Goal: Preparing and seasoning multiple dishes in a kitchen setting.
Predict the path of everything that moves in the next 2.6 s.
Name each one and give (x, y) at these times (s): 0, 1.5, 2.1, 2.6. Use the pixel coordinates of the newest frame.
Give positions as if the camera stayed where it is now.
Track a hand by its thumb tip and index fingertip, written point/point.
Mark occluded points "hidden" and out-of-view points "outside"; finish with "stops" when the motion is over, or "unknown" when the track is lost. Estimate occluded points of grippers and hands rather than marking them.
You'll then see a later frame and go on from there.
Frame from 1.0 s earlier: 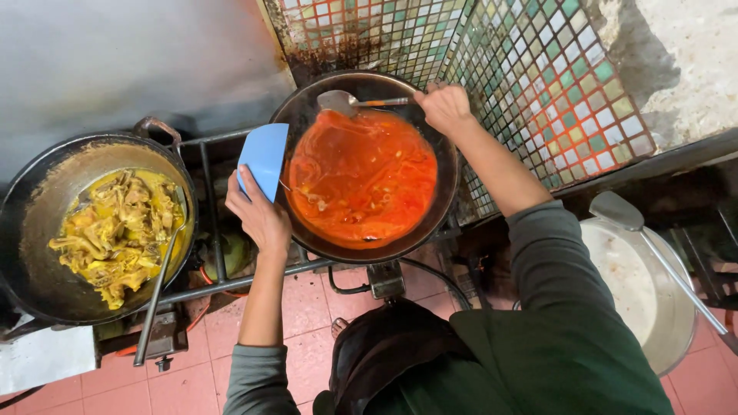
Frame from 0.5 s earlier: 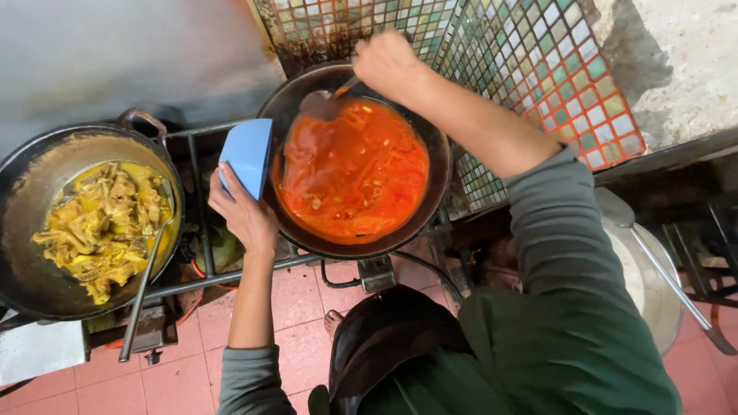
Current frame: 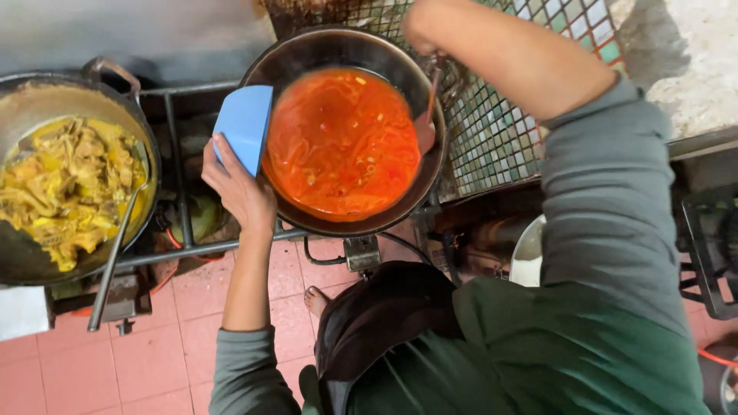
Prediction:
blue plastic bowl: (243, 127) (248, 109) (273, 117) (258, 123)
metal wok spatula: (430, 110) (313, 154) (372, 152) (400, 197)
left hand: (242, 170)/(213, 135) (227, 146)/(212, 93) (250, 145)/(267, 110) (249, 152)/(214, 111)
right hand: (445, 35)/(443, 35) (357, 192)/(359, 191) (411, 217)/(413, 202) (428, 241)/(432, 232)

